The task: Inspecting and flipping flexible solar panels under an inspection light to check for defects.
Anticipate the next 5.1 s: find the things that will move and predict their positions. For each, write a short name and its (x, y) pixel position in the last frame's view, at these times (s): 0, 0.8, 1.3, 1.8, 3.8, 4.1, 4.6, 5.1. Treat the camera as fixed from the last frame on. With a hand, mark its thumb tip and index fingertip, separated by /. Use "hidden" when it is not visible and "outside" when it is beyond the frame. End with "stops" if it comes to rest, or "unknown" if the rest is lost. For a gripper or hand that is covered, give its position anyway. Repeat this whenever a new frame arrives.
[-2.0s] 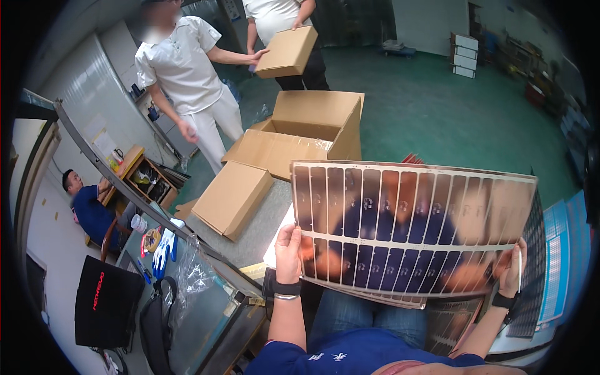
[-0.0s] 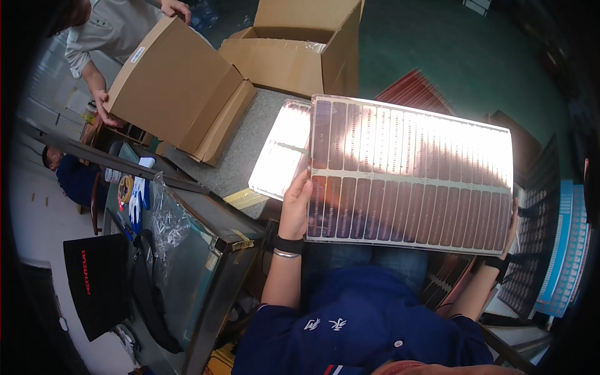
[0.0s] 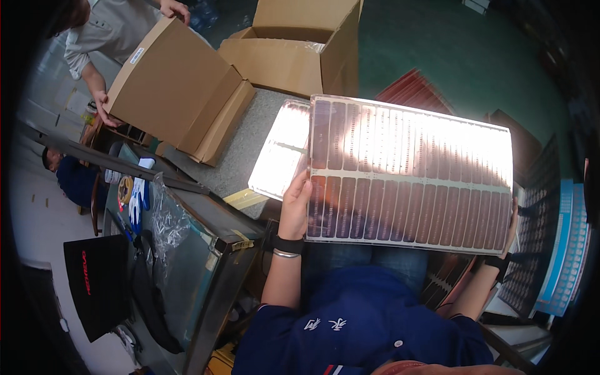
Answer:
left hand: (310, 183)/(314, 169) (296, 179)/(300, 166) (292, 177)/(294, 164) (296, 175)/(300, 165) (299, 171)/(302, 163) (297, 171)/(300, 163) stops
right hand: (517, 211)/(513, 197) (510, 209)/(506, 198) (505, 211)/(503, 199) (507, 216)/(506, 204) (503, 218)/(503, 206) (503, 219)/(502, 207) (503, 216)/(503, 205) (503, 209)/(502, 199)

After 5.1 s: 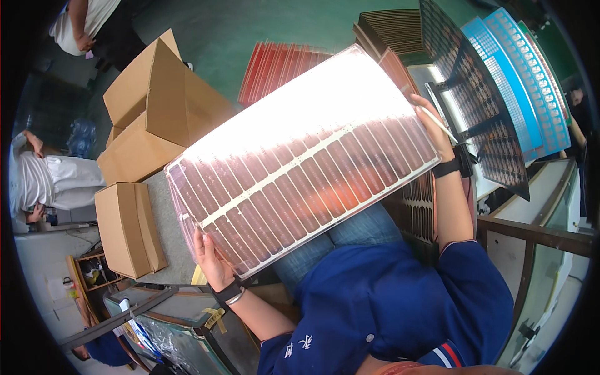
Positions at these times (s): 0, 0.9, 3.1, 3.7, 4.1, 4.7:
copper-colored flexible panel: (307, 157) (291, 168) (292, 161) (293, 165) (297, 156) (301, 153)
right hand: (418, 109)/(411, 99) (418, 102)/(412, 95) (426, 84)/(407, 71) (422, 95)/(412, 76) (410, 105)/(413, 79) (414, 87)/(398, 83)

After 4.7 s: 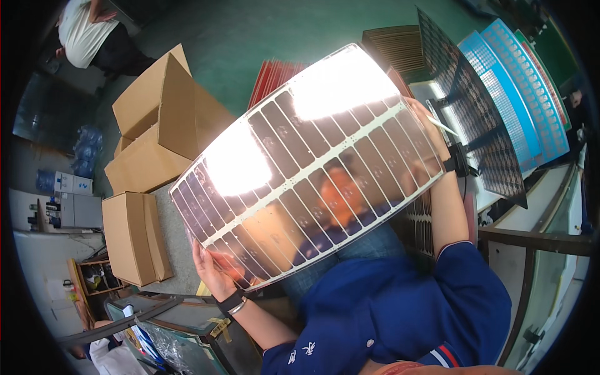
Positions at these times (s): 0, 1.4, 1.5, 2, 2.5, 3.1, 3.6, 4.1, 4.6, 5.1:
copper-colored flexible panel: (307, 169) (278, 167) (294, 183) (302, 173) (300, 175) (299, 178) (299, 184) (299, 187) (301, 181) (296, 178)
left hand: (206, 251)/(198, 239) (198, 246)/(192, 239) (202, 243)/(196, 238) (220, 243)/(218, 226) (231, 244)/(226, 229) (227, 247)/(224, 230) (226, 245)/(224, 229) (223, 249)/(219, 235) (217, 254)/(211, 241) (205, 256)/(197, 244)
right hand: (415, 104)/(399, 100) (427, 85)/(421, 74) (428, 82)/(421, 70) (421, 90)/(404, 79) (430, 98)/(409, 91) (423, 99)/(412, 90) (425, 104)/(408, 93) (420, 106)/(406, 96) (415, 108)/(403, 100) (409, 114)/(398, 103)

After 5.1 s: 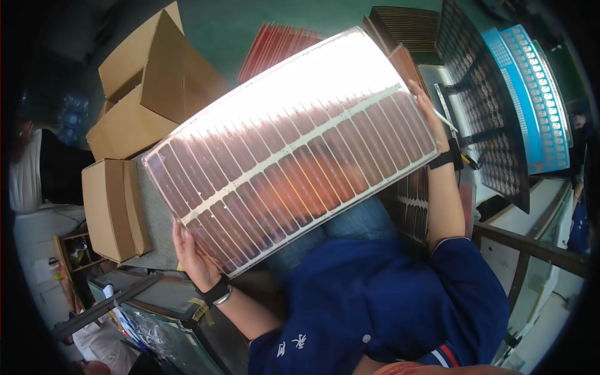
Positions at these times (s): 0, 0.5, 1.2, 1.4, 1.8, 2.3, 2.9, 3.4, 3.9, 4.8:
copper-colored flexible panel: (292, 148) (291, 147) (286, 160) (287, 158) (287, 156) (281, 171) (278, 170) (273, 173) (279, 166) (278, 161)
left hand: (185, 232)/(177, 217) (185, 233)/(178, 218) (196, 232)/(188, 215) (194, 229)/(190, 213) (183, 226)/(182, 211) (188, 228)/(182, 222) (197, 226)/(195, 211) (200, 221)/(196, 208) (213, 222)/(204, 205) (202, 225)/(192, 212)
right hand: (421, 94)/(409, 82) (426, 103)/(414, 89) (424, 107)/(413, 95) (427, 107)/(416, 94) (450, 99)/(437, 85) (440, 74)/(421, 64) (418, 96)/(407, 102) unknown

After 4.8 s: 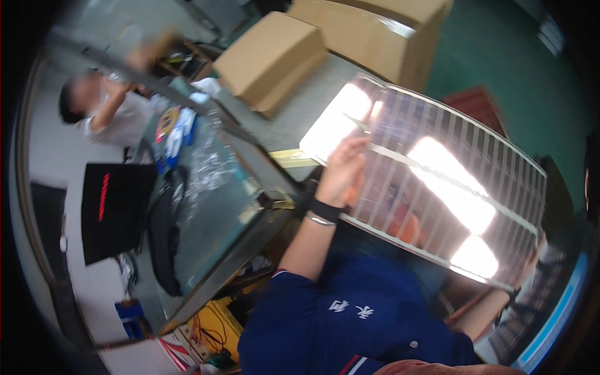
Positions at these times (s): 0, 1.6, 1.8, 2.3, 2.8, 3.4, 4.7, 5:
copper-colored flexible panel: (450, 185) (470, 190) (464, 189) (459, 189) (459, 180) (469, 197) (477, 194) (480, 187)
left hand: (364, 157)/(367, 141) (340, 138)/(341, 128) (350, 142)/(352, 132) (361, 145)/(363, 135) (355, 139)/(356, 129) (372, 154)/(377, 140) (358, 150)/(363, 143) (359, 137)/(364, 124)
right hand: (535, 248)/(542, 234) (530, 255)/(538, 243) (529, 257)/(536, 245) (532, 256)/(537, 243) (547, 261)/(550, 250) (551, 252)/(549, 242) (540, 262)/(538, 243) (527, 268)/(532, 257)

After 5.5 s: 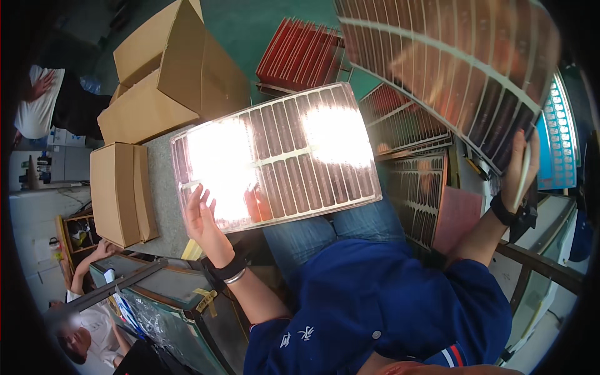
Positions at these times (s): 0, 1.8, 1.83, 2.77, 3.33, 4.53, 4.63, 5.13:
copper-colored flexible panel: (455, 61) (431, 82) stops
copper-colored flexible panel: (277, 157) (264, 162) (264, 163) (306, 145) (307, 137) (311, 149) (310, 149) (327, 145)
left hand: (202, 205)/(198, 190) (190, 207)/(184, 208) (188, 207)/(183, 208) (214, 192)/(223, 181) (211, 197)/(219, 185) (200, 200)/(205, 202) (198, 201)/(203, 203) (193, 203)/(198, 205)
right hand: (518, 132)/(523, 120) (375, 167)/(367, 159) (375, 167)/(366, 159) (441, 115)/(439, 104) (450, 115)/(443, 108) (450, 123)/(440, 115) (450, 124)/(440, 116) (442, 128)/(432, 121)

